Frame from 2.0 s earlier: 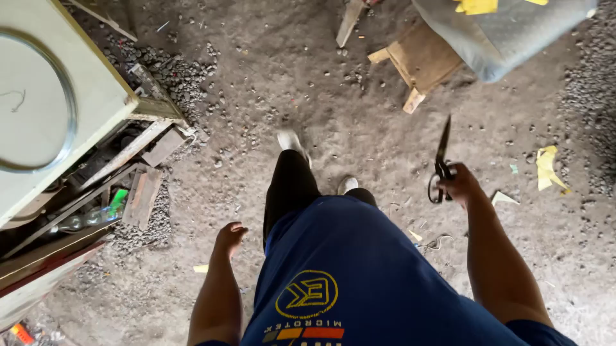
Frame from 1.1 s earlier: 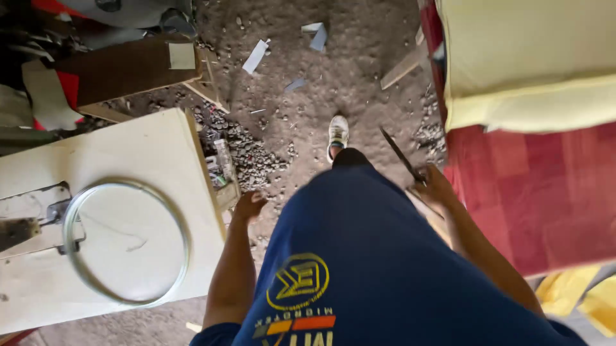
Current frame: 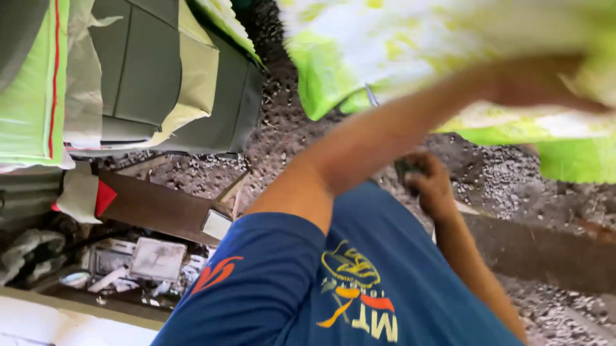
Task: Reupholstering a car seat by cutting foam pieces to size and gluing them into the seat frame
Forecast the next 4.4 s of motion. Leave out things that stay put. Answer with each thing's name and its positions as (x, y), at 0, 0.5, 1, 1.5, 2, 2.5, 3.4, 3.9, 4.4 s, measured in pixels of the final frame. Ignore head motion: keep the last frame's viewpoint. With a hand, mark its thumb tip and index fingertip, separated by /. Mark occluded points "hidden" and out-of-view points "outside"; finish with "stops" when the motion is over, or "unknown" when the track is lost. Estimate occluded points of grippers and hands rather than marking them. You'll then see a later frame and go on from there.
large black scissors: (397, 159) hidden hidden hidden outside outside outside outside outside
green and white floral curtain: (433, 58) outside outside outside stops
green and white floral curtain: (226, 24) (226, 24) outside outside stops
left hand: (599, 114)/(586, 62) outside outside outside outside outside outside outside outside

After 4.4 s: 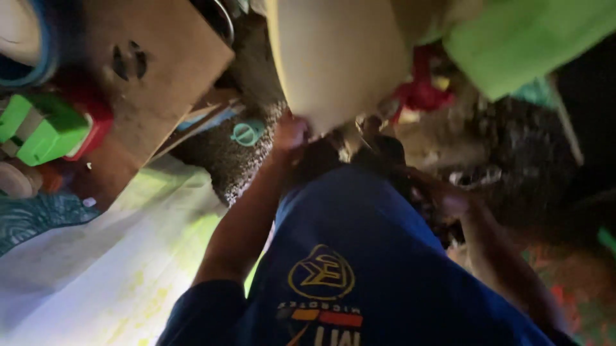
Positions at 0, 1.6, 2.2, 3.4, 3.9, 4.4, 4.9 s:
large black scissors: (416, 185) (343, 99) (355, 106) (314, 81) (284, 59) (271, 30) (254, 25)
large yellow foam sheet: (339, 58) (333, 48) (353, 42) (340, 8) outside outside outside
left hand: (310, 134)/(309, 126) (305, 154)/(309, 153) (322, 176)/(308, 175) (295, 185)/(297, 167) (277, 209)/(280, 191) (292, 233)/(293, 219) (310, 254)/(308, 239)
right hand: (415, 183)/(401, 169) (361, 135)/(353, 108) (368, 124)/(363, 123) (326, 100)/(322, 86) (294, 71)/(283, 58) (271, 34)/(264, 24) (268, 34)/(246, 22)

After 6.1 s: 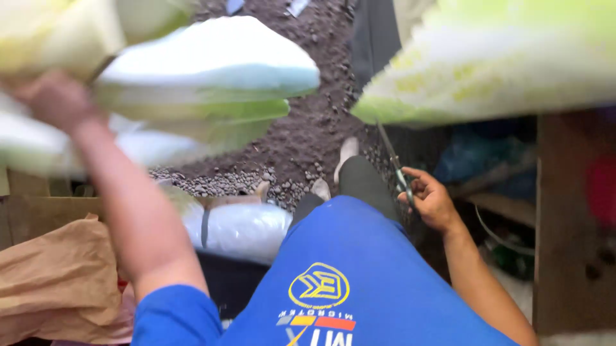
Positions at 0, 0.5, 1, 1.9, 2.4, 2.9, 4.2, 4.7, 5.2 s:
large black scissors: (397, 168) outside outside outside outside outside hidden hidden hidden
long yellow foam strip: (63, 34) outside outside outside outside outside outside outside outside
green and white floral curtain: (183, 91) (81, 52) outside hidden hidden hidden hidden hidden hidden
left hand: (59, 79)/(64, 77) outside outside outside outside outside outside outside outside
right hand: (404, 199)/(405, 170) (365, 3)/outside outside outside outside outside outside outside outside

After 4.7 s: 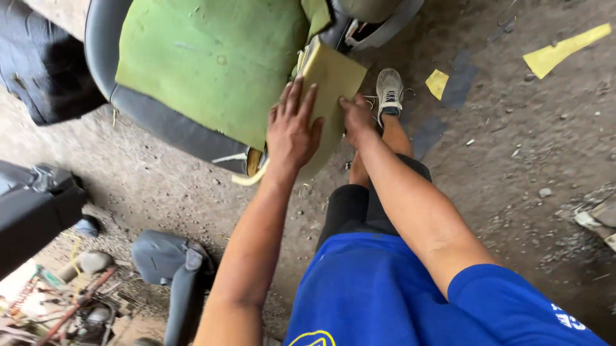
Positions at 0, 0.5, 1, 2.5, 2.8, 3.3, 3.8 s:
long yellow foam strip: (322, 111) (321, 112) (324, 122) (320, 122) (323, 126) (345, 130) (321, 129)
left hand: (318, 122)/(311, 86) (333, 115)/(350, 92) (324, 106)/(334, 100) (336, 63)/(329, 42) (338, 78)/(325, 48) (353, 179)/(352, 146) (312, 152)/(305, 121)
right hand: (342, 95)/(346, 88) (334, 105)/(332, 101) (334, 92)/(338, 81) (344, 80)/(351, 75) (321, 101)/(326, 87) (341, 102)/(331, 110) (336, 97)/(339, 86)

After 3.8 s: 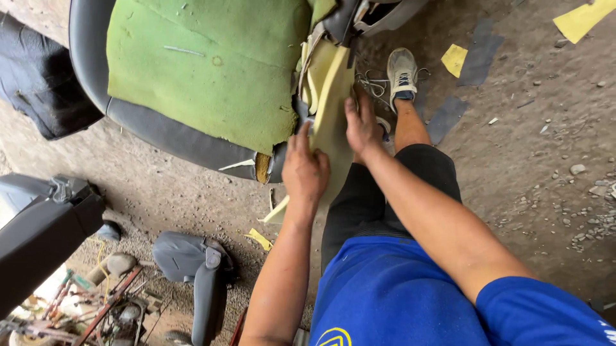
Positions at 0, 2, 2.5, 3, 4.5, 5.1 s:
large black scissors: hidden outside hidden hidden (379, 134) (370, 119)
long yellow foam strip: (329, 130) (363, 125) (363, 125) (363, 125) (323, 161) (325, 163)
right hand: (343, 92)/(346, 78) outside unknown

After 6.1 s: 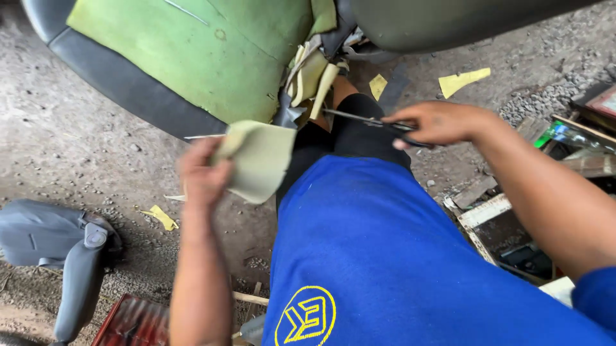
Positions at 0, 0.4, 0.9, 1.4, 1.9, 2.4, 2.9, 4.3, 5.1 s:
large black scissors: (380, 123) (268, 24) (249, 18) stops
long yellow foam strip: (255, 157) (20, 42) hidden hidden hidden hidden hidden hidden hidden
small yellow foam piece: (324, 89) (328, 90) (332, 90) (320, 86) (309, 85) (311, 82) (306, 85) stops
left hand: (228, 160)/(230, 140) (88, 30)/outside (292, 114)/(288, 98) (309, 102)/(314, 80) (316, 93)/(317, 73) (314, 85)/(318, 69) (307, 91)/(326, 72) (308, 116)/(315, 95) (294, 102)/(314, 76)
right hand: (396, 141)/(387, 127) (285, 78)/(275, 40) (333, 87)/(343, 83) (313, 100)/(320, 92) (310, 108)/(310, 98) (321, 87)/(325, 83) (308, 97)/(321, 88) (289, 112)/(299, 101) (299, 102)/(314, 89)

